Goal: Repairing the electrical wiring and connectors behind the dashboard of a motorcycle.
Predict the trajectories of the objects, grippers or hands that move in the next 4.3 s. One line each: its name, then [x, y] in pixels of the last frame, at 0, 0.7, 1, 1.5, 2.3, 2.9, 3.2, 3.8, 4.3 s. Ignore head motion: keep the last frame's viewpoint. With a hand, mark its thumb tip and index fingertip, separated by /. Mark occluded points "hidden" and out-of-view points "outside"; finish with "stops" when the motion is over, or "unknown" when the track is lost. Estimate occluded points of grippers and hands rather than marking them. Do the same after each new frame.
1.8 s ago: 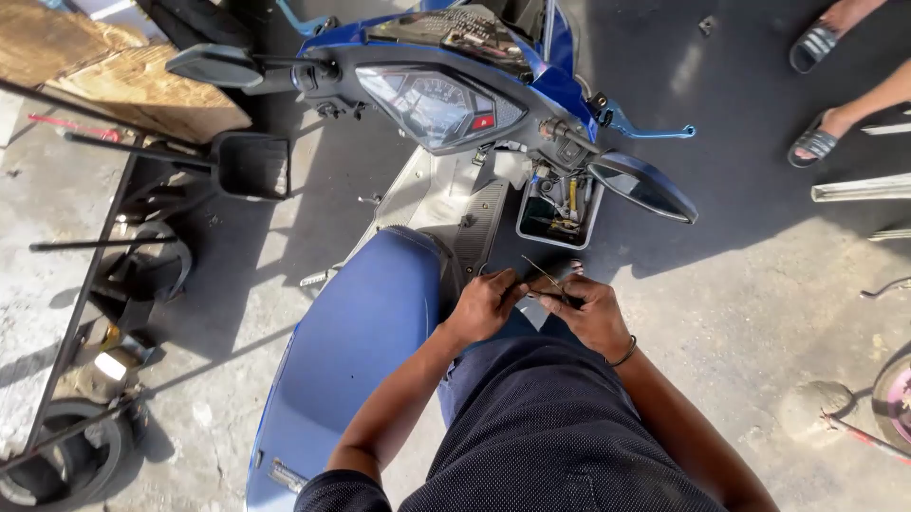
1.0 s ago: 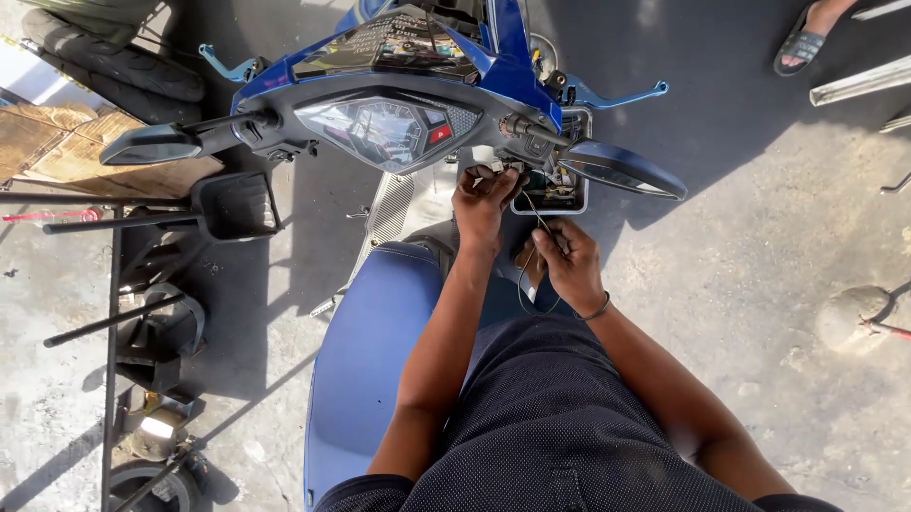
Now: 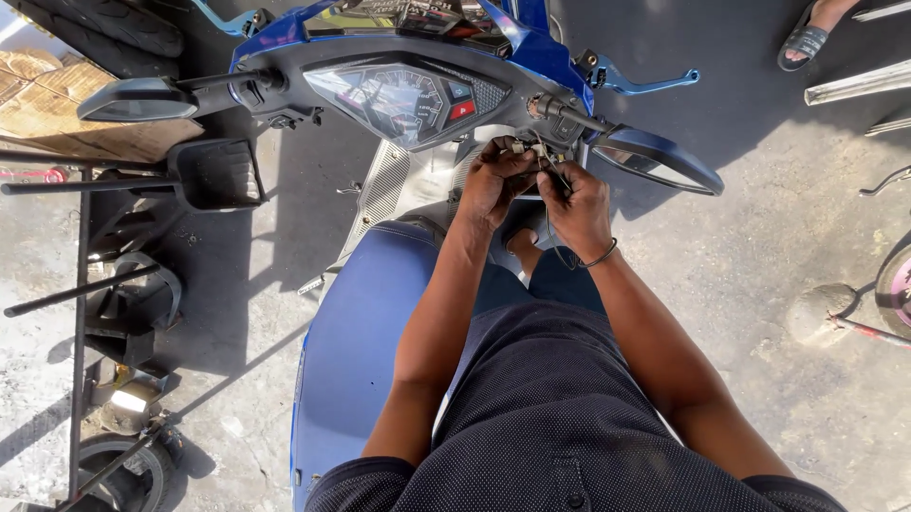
black circuit tester with thin wire leads: [557, 179] [559, 179] [559, 174] [556, 175] [557, 178] [566, 215] [561, 217] [557, 213] [544, 213]
right hand: [546, 172]/[546, 184] [542, 172]/[543, 179] [546, 170]/[547, 178] [542, 166]/[542, 173] [545, 166]/[545, 167] [560, 205]/[556, 198] [556, 201]/[553, 195] [549, 201]/[542, 195] [543, 187]/[532, 186]

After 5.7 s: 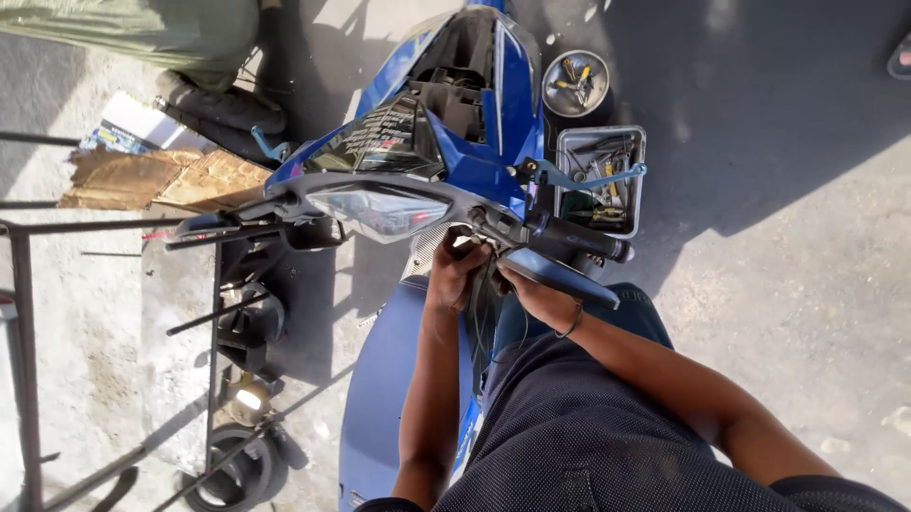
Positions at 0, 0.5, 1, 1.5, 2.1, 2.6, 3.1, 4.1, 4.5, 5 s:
black circuit tester with thin wire leads: [503, 279] [506, 275] [503, 274] [501, 271] [500, 269] [500, 267] [502, 266] [506, 289] [526, 304] [530, 321]
left hand: [500, 248]/[477, 232] [490, 246]/[475, 232] [493, 253]/[473, 238] [489, 245]/[471, 234] [489, 243]/[470, 232] [490, 243]/[472, 232] [489, 244]/[470, 234] [491, 280]/[495, 279] [461, 282]/[467, 287] [502, 317]/[502, 316]
right hand: [527, 283]/[501, 268] [506, 253]/[509, 257] [502, 252]/[507, 261] [497, 261]/[505, 265] [498, 265]/[506, 253] [493, 265]/[499, 248] [496, 268]/[493, 256] [507, 293]/[512, 289] [513, 310]/[517, 308] [529, 328]/[525, 331]

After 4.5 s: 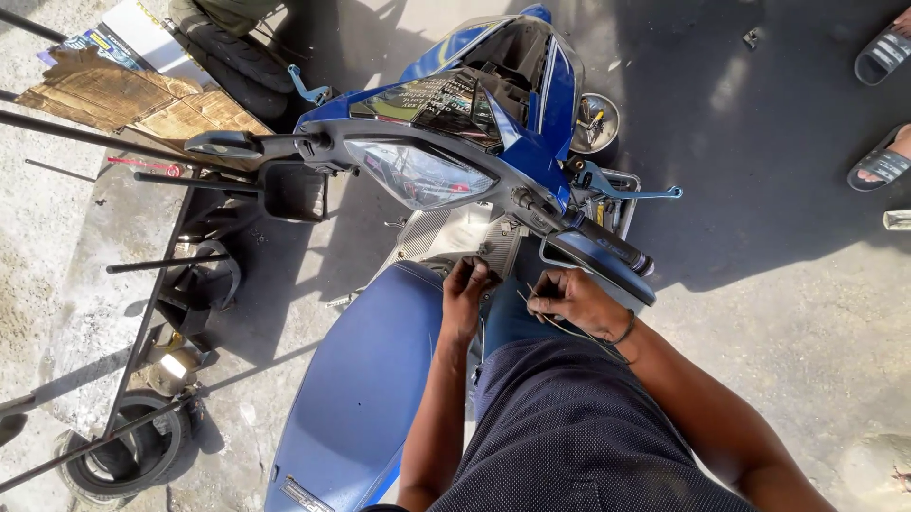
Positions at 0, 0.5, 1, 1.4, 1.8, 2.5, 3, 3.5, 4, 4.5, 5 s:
black circuit tester with thin wire leads: [541, 300] [546, 316] [535, 323] [541, 318] [540, 322] [517, 301] [501, 302] [523, 316] [520, 310] [545, 283] [543, 272]
left hand: [483, 265]/[487, 272] [524, 305]/[525, 303] [519, 313]/[514, 327] [525, 319]/[534, 307] [528, 314]/[521, 331] [512, 324]/[515, 307] [495, 312]/[494, 304] [487, 302]/[494, 315] [492, 294]/[492, 296] [514, 234]/[508, 237] [518, 234]/[496, 221]
right hand: [527, 303]/[531, 303] [539, 325]/[533, 328] [541, 325]/[540, 325] [545, 325]/[540, 333] [540, 326]/[537, 331] [524, 301]/[503, 296] [506, 305]/[492, 284] [508, 317]/[501, 321] [523, 287]/[512, 315] [529, 278]/[531, 267] [524, 267]/[528, 262]

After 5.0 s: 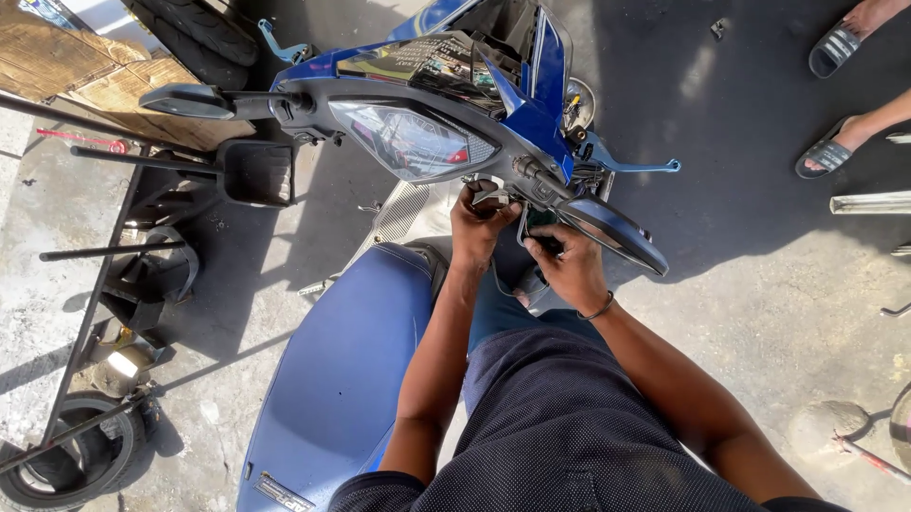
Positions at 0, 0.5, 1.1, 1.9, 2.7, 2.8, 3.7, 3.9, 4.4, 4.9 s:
black circuit tester with thin wire leads: [545, 245] [538, 237] [534, 231] [530, 231] [552, 262] [542, 266] [551, 241] [545, 235] [537, 232] [534, 231]
left hand: [519, 205]/[495, 192] [515, 205]/[501, 194] [516, 205]/[501, 194] [541, 200]/[519, 183] [490, 250]/[487, 231] [507, 260]/[503, 232] [517, 203]/[504, 201] stops
right hand: [527, 239]/[530, 234] [527, 235]/[527, 230] [526, 229]/[523, 226] [519, 213]/[518, 218] [534, 259]/[539, 247] [524, 260]/[518, 250] [538, 237]/[539, 229] [532, 235]/[532, 227] [525, 231]/[526, 226] [520, 226]/[523, 224]

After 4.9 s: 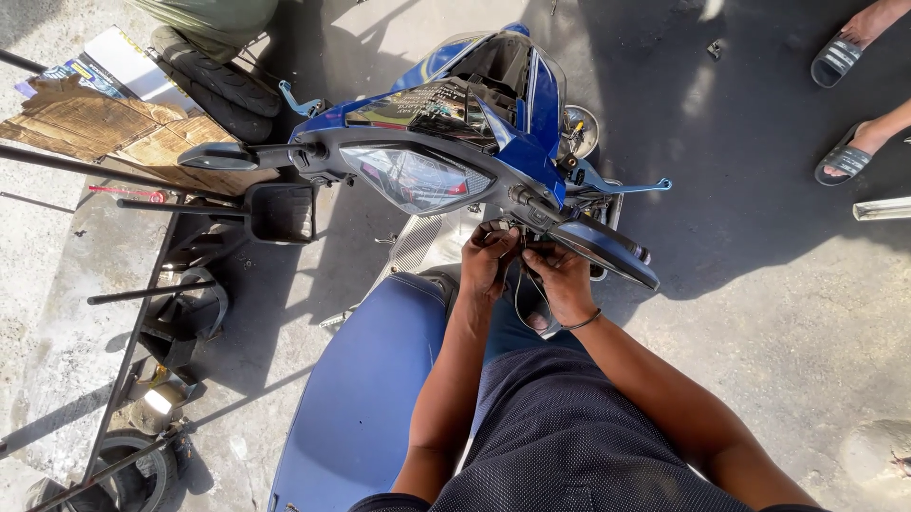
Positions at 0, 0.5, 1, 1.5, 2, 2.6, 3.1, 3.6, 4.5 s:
black circuit tester with thin wire leads: [534, 255] [533, 253] [532, 251] [530, 253] [528, 255] [532, 261] [526, 266] [517, 267] [512, 266]
right hand: [520, 251]/[524, 249] [518, 247]/[522, 247] [519, 245]/[522, 243] [517, 245]/[522, 240] [515, 243]/[521, 239] [518, 256]/[523, 252] [512, 265]/[512, 257] [502, 259]/[501, 258] [500, 253]/[501, 254]

